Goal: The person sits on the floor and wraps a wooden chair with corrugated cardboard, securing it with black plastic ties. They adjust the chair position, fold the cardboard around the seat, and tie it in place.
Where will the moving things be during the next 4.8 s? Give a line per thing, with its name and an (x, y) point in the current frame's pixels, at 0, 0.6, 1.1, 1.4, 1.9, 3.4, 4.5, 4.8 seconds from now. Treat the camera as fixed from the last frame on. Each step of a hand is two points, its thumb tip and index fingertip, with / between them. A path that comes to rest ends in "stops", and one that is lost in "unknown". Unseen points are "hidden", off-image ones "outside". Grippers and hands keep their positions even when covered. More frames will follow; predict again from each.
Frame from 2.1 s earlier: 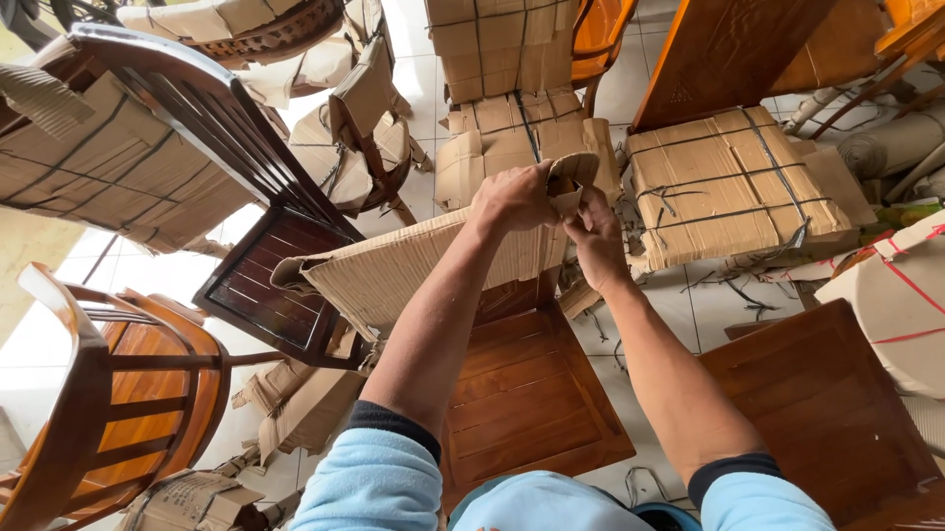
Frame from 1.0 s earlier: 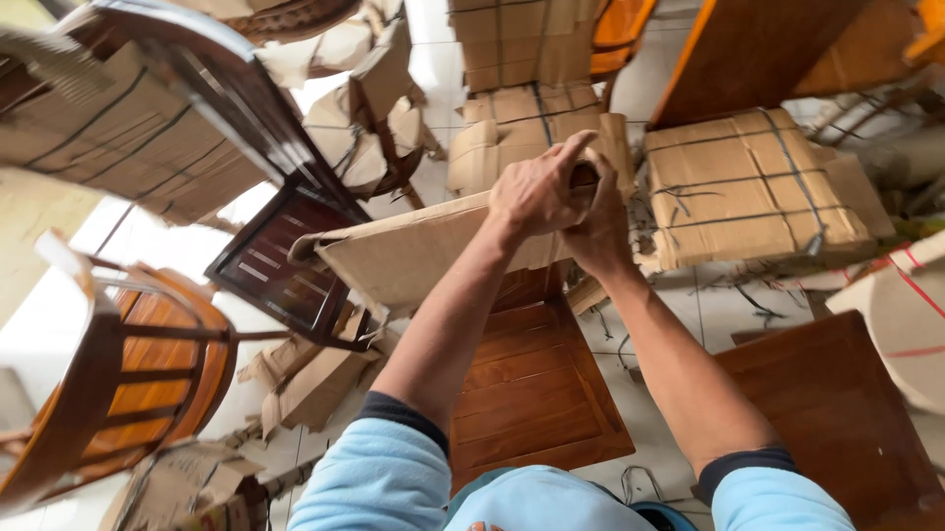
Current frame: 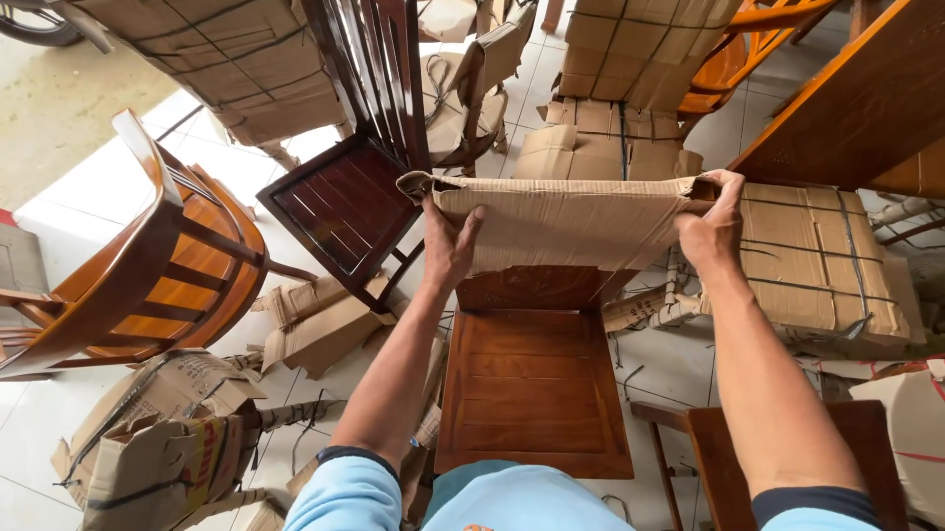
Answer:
left hand: (488, 207)/(451, 192) (428, 208)/(384, 202) (416, 223)/(406, 218) (437, 245)/(429, 221) (463, 229)/(441, 183) (405, 235)/(416, 217) (471, 235)/(439, 199) (483, 229)/(456, 194)
right hand: (684, 226)/(705, 179) (693, 221)/(700, 181) (695, 223)/(701, 182) (693, 221)/(705, 181) (689, 224)/(708, 187) (418, 235)/(419, 228) (603, 338)/(610, 318) (649, 263)/(692, 242)

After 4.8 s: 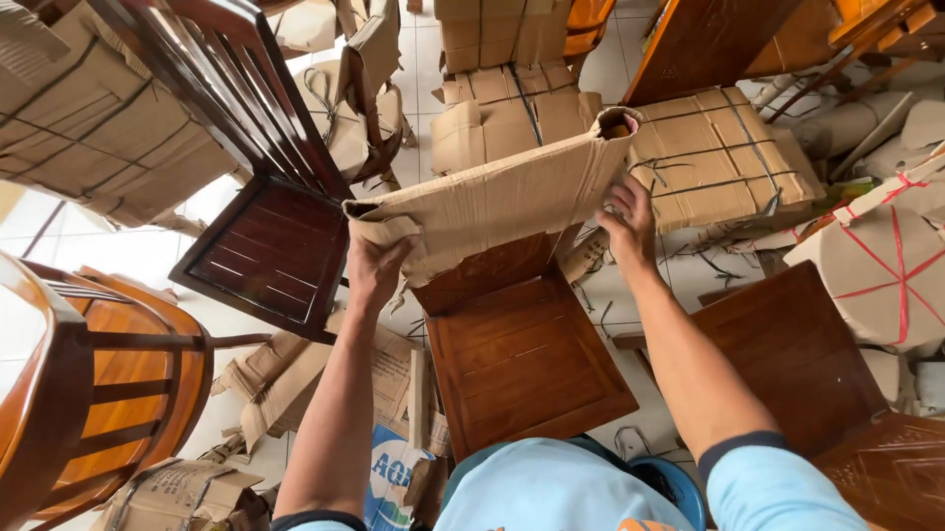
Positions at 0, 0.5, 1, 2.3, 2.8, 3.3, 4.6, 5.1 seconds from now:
plain folded corrugated cardboard sheet: (495, 204) (493, 204) (490, 199) (497, 203) (504, 201) (524, 175) (524, 175) hidden
left hand: (429, 235)/(389, 209) (427, 232)/(384, 207) (427, 232)/(392, 211) (427, 226)/(381, 212) (434, 229)/(391, 215) (442, 395)/(413, 396) outside (473, 506)/(469, 506)
right hand: (596, 212)/(627, 180) (606, 181)/(612, 152) (613, 158)/(599, 166) (615, 182)/(620, 170) (588, 199)/(608, 167) (603, 245)/(636, 203) (498, 413)/(496, 380) (484, 390)/(487, 361)

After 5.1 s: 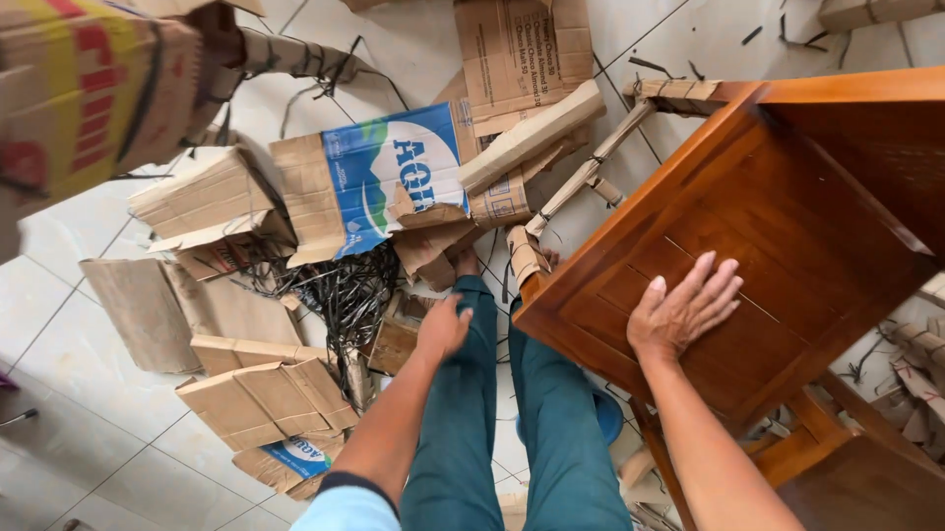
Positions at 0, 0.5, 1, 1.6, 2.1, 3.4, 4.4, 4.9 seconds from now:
cardboard sheet with blue AQUA print: (387, 180) (385, 170) (336, 157) (346, 157) (346, 157) (367, 236) outside outside
narrow rolled cardboard strip: (532, 136) (532, 136) (453, 65) (476, 73) (476, 73) (476, 73) hidden hidden
long flat brown cardboard scrap: (436, 245) (436, 245) (436, 245) (458, 190) (472, 183) (466, 203) stops
left hand: (469, 311)/(461, 299) (515, 213)/(524, 201) (373, 172)/(365, 175) (407, 248)/(382, 261) (438, 252)/(435, 258) (305, 294)/(311, 311) unknown
right hand: (659, 279)/(711, 256) (657, 268)/(706, 247) (654, 269)/(705, 249) (651, 270)/(700, 248) (645, 269)/(690, 247) (643, 287)/(698, 247) outside outside

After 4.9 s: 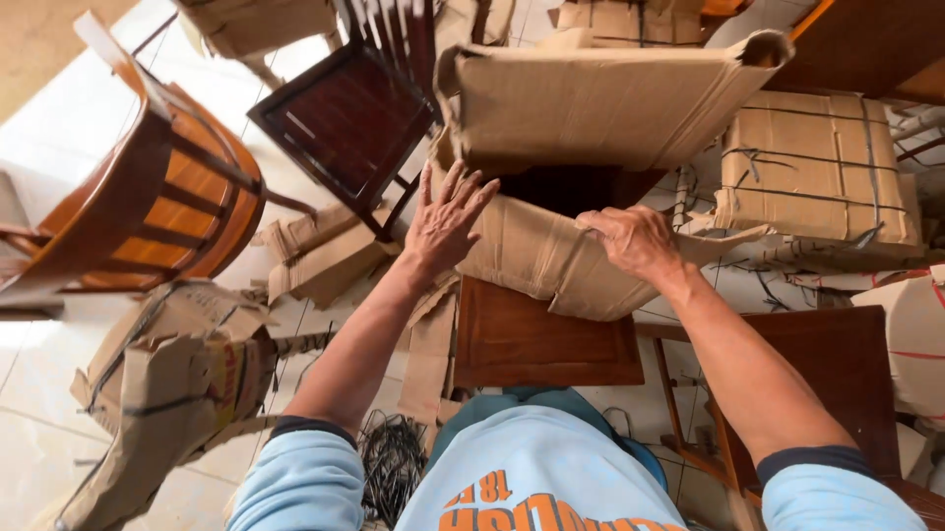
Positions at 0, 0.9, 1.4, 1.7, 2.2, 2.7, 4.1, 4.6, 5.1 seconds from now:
cardboard sheet with blue AQUA print: (554, 254) (585, 182) (568, 190) (559, 195) (558, 197) (568, 198) hidden hidden (571, 219)
black plastic tie: hidden hidden hidden hidden hidden hidden hidden (383, 417) (405, 359)
left hand: (476, 237)/(494, 183) (488, 162)/(464, 147) (491, 175)/(446, 141) (496, 175)/(496, 148) (479, 182)/(480, 158) (480, 188)/(491, 158) (393, 434)/(395, 435) (397, 413)/(395, 414) (452, 391)/(450, 384)
right hand: (595, 231)/(583, 227) (717, 148)/(729, 141) (678, 165)/(741, 120) (670, 181)/(693, 131) (671, 180)/(676, 143) (671, 181)/(689, 139) (524, 317)/(525, 317) (577, 319)/(577, 320) (433, 370)/(426, 353)

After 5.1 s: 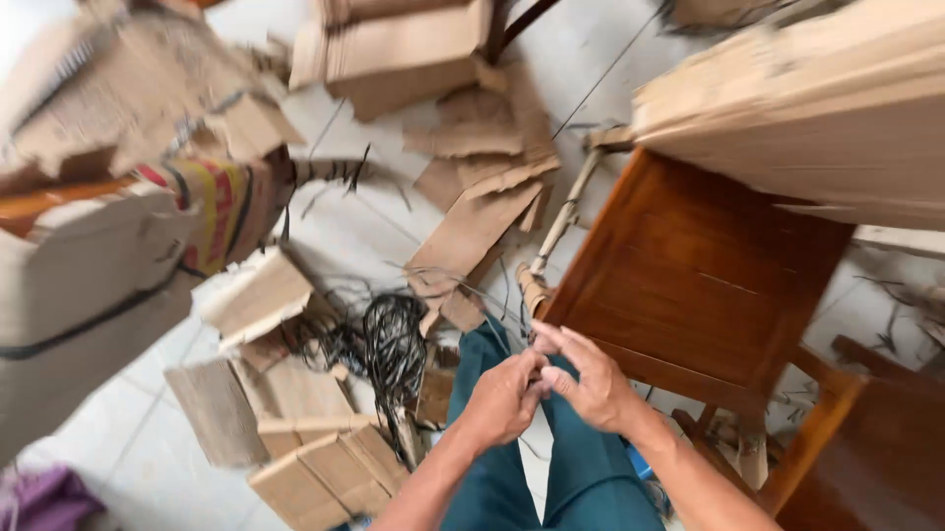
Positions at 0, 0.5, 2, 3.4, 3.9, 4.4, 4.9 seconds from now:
black plastic tie: (495, 313) (907, 507) hidden outside outside outside (894, 61)
left hand: (546, 385)/(545, 373) (763, 440)/(750, 413) unknown
right hand: (546, 368)/(537, 329) outside outside outside outside outside outside

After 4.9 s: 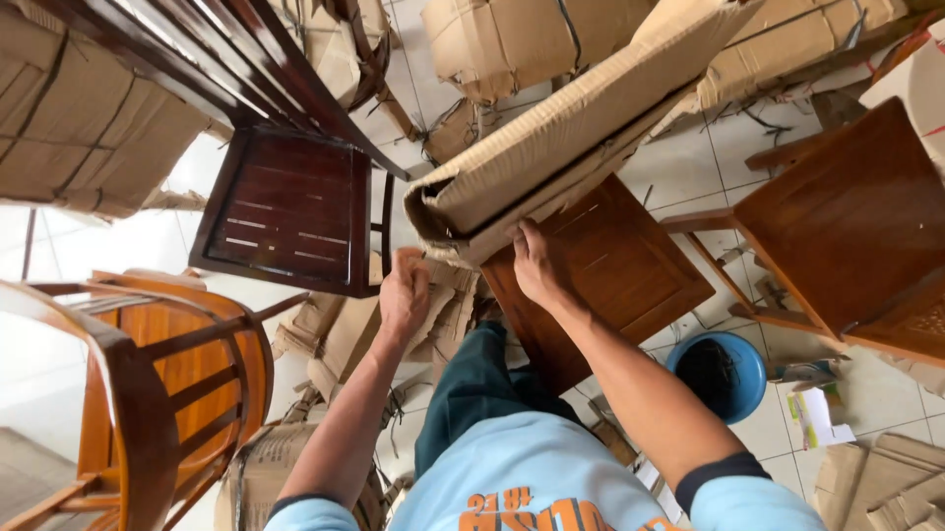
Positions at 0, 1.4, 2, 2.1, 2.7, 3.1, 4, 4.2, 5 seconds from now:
cardboard sheet with blue AQUA print: (554, 199) (539, 196) (535, 212) (533, 209) (533, 212) stops
left hand: (427, 270)/(422, 255) (434, 264)/(423, 240) (470, 252)/(424, 191) (464, 244)/(413, 193) (439, 238)/(434, 188) (437, 245)/(436, 198) (486, 227)/(417, 136) (476, 240)/(456, 182) (469, 264)/(441, 256)
right hand: (518, 234)/(510, 240) (450, 263)/(455, 284) (452, 277)/(453, 279) (455, 284)/(452, 288) (445, 273)/(448, 285) stops

